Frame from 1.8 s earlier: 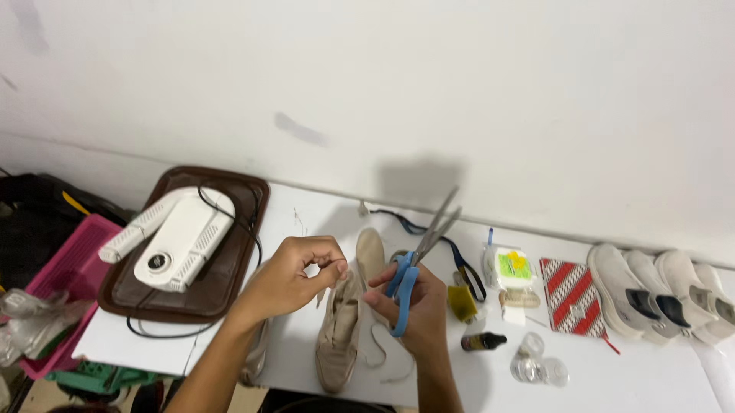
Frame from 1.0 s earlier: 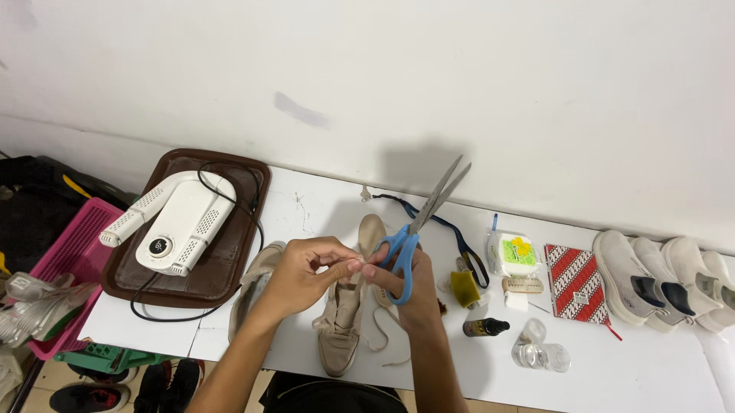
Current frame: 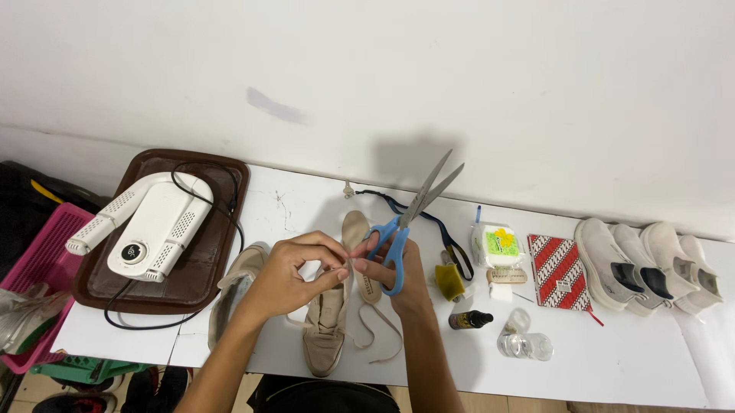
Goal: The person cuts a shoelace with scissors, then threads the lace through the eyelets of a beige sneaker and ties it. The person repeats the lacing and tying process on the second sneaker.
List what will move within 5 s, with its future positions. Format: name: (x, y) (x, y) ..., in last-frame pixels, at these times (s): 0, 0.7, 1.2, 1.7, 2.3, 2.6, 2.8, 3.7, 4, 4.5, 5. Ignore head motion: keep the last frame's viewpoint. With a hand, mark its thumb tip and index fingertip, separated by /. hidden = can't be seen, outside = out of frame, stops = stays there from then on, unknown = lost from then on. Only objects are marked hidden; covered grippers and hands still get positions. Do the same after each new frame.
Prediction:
blue-handled scissors: (402, 224) (397, 285) (392, 288) (395, 292) (395, 294) (399, 294) (397, 296) (393, 300) (400, 290) (408, 257) (405, 266)
beige shoelace: (345, 294) (336, 305) (348, 308) (355, 312) (363, 312) (364, 312) (364, 314) (362, 321) (363, 319) (360, 315) (359, 314)
left hand: (347, 273)/(346, 274) (334, 264)/(332, 270) (360, 274)/(364, 275) (366, 278)/(369, 278) (375, 285)/(372, 291) (374, 286)/(376, 290) (376, 291)/(376, 295) (378, 300)/(375, 304) (376, 292)/(378, 292) (378, 284)/(382, 283) (371, 287)/(369, 264)
right hand: (349, 262)/(366, 249) (382, 318)/(414, 304) (377, 319)/(405, 302) (383, 326)/(419, 310) (387, 315)/(411, 312) (388, 333)/(402, 300) (386, 335)/(401, 300) (384, 320)/(413, 309) (383, 326)/(400, 298) (377, 282)/(381, 274) (378, 290)/(382, 277)

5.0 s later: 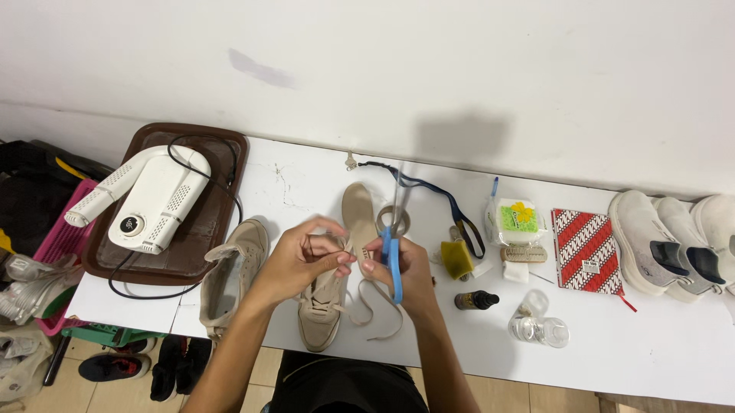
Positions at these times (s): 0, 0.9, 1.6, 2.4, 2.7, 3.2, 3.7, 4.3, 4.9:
blue-handled scissors: (393, 239) (404, 274) (409, 271) (409, 272) (406, 272) (403, 271) (406, 275) (426, 273) (417, 308)
beige shoelace: (335, 289) (336, 299) (334, 301) (338, 301) (340, 301) (340, 301) (342, 302) (342, 303) (325, 306)
left hand: (348, 260)/(349, 236) (354, 272)/(360, 250) (359, 281)/(363, 256) (358, 281)/(365, 260) (362, 285)/(370, 263) (363, 283)/(371, 262) (363, 281)/(370, 259) (357, 280)/(362, 263) (267, 344)/(261, 354)
right hand: (360, 264)/(368, 250) (399, 285)/(423, 280) (439, 270)/(442, 273) (415, 276)/(438, 273) (425, 270)/(436, 273) (438, 266)/(435, 267) (434, 267)/(434, 274) (404, 290)/(431, 303) (420, 327)/(428, 319)

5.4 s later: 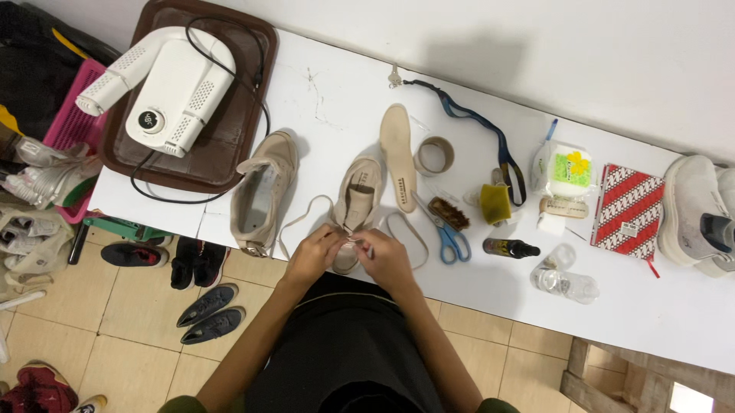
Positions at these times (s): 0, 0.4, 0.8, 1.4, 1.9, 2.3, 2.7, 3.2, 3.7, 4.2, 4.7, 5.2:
beige shoelace: (349, 235) (354, 233) (356, 235) (351, 231) (350, 235) (351, 245) (361, 275) (357, 315) (368, 267) (357, 241) (354, 240) (349, 241)
left hand: (346, 241)/(348, 239) (347, 230)/(355, 221) (345, 232)/(350, 229) (337, 224)/(327, 213) (328, 225)/(330, 237) (259, 258)/(293, 260) (364, 131)/(397, 134) (401, 133)/(390, 120) (242, 250)/(254, 258) (352, 237)/(351, 232) (343, 229)/(345, 232) (330, 235)/(351, 227)
right hand: (350, 250)/(350, 241) (351, 238)/(357, 240) (353, 242)/(363, 236) (361, 242)/(371, 231) (367, 240)/(371, 237) (373, 272)/(373, 269) (443, 209)/(448, 164) (524, 145)/(506, 134) (445, 235)/(441, 230) (346, 252)/(363, 230) (343, 251)/(357, 233) (341, 244)/(345, 244)

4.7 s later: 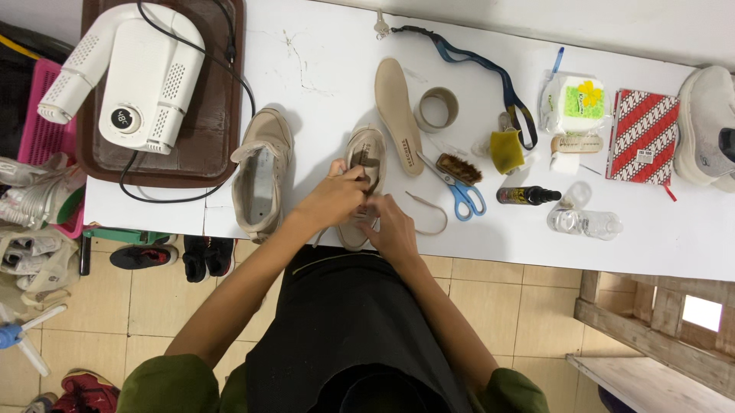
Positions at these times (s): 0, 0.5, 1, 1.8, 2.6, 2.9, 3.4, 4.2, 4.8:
beige shoelace: (366, 213) (361, 215) (365, 211) (364, 212) (366, 212) (366, 213) (363, 213) (383, 286) (385, 315)
left hand: (352, 203)/(354, 206) (340, 212)/(360, 200) (353, 210)/(354, 202) (355, 204)/(354, 202) (360, 199)/(360, 198) (360, 200)/(361, 195) (348, 209)/(344, 212) (294, 258)/(311, 259) (446, 135)/(466, 23)
right hand: (357, 226)/(368, 206) (353, 220)/(357, 218) (369, 221)/(373, 217) (361, 218)/(366, 217) (363, 223)/(370, 212) (365, 222)/(375, 206) (377, 213)/(381, 211) (487, 249)/(487, 235) (573, 119)/(547, 100)

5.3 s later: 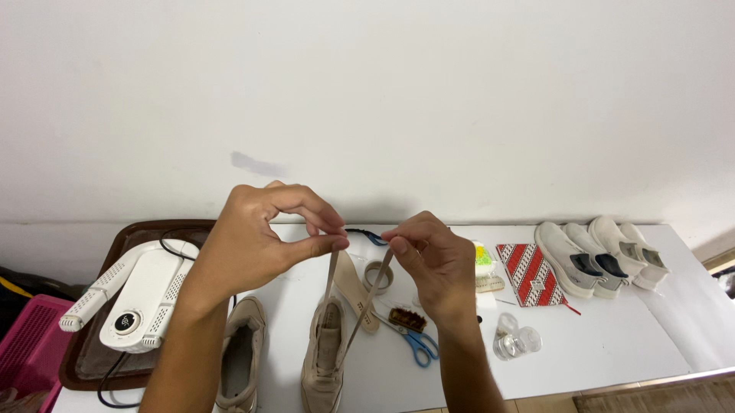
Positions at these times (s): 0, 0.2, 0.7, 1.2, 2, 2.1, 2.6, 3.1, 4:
beige shoelace: (348, 338) (344, 337) (343, 338) (320, 371) (320, 376) (320, 377) (327, 374) (339, 372) (335, 366)
left hand: (350, 242)/(335, 234) (346, 234)/(328, 229) (265, 333)/(260, 342) (314, 372)/(318, 370) (317, 380)/(310, 379) (318, 382)/(311, 381) (321, 367)/(328, 363) (327, 368)/(330, 368) (320, 360)/(332, 350)
right hand: (393, 239)/(386, 238) (393, 237)/(385, 239) (392, 305)/(390, 310) (325, 382)/(322, 369) (324, 387)/(324, 371) (327, 375)/(322, 371) (324, 387)/(330, 382) (342, 375)/(346, 374) (346, 371)/(353, 358)

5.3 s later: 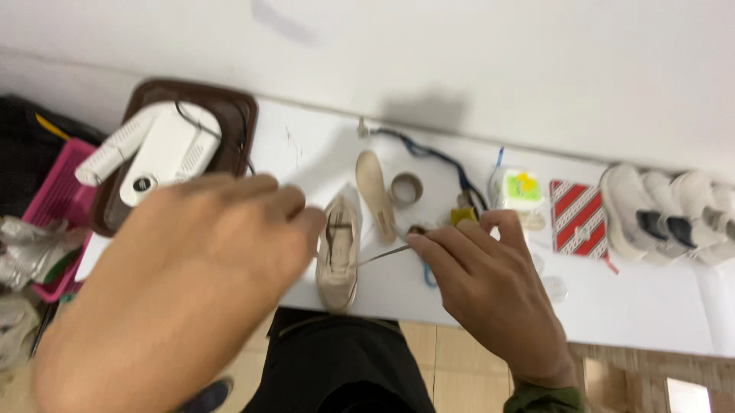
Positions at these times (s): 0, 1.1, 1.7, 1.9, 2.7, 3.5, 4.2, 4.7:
beige shoelace: (356, 265) (377, 289) (372, 298) (371, 303) (369, 289) (331, 269) (327, 271) (336, 272)
left hand: (237, 254)/(277, 263) (365, 171)/(359, 165) (361, 185)/(355, 181) (361, 186)/(354, 185) (329, 286)/(316, 282) (332, 269)/(323, 258) (314, 267)/(316, 266) (325, 288)/(311, 277)
right hand: (439, 239)/(415, 236) (448, 167)/(451, 164) (443, 179)/(448, 179) (446, 181)/(449, 183) (459, 203)/(472, 206) (332, 262)/(342, 271) (332, 273)/(342, 265) (356, 280)/(361, 276)

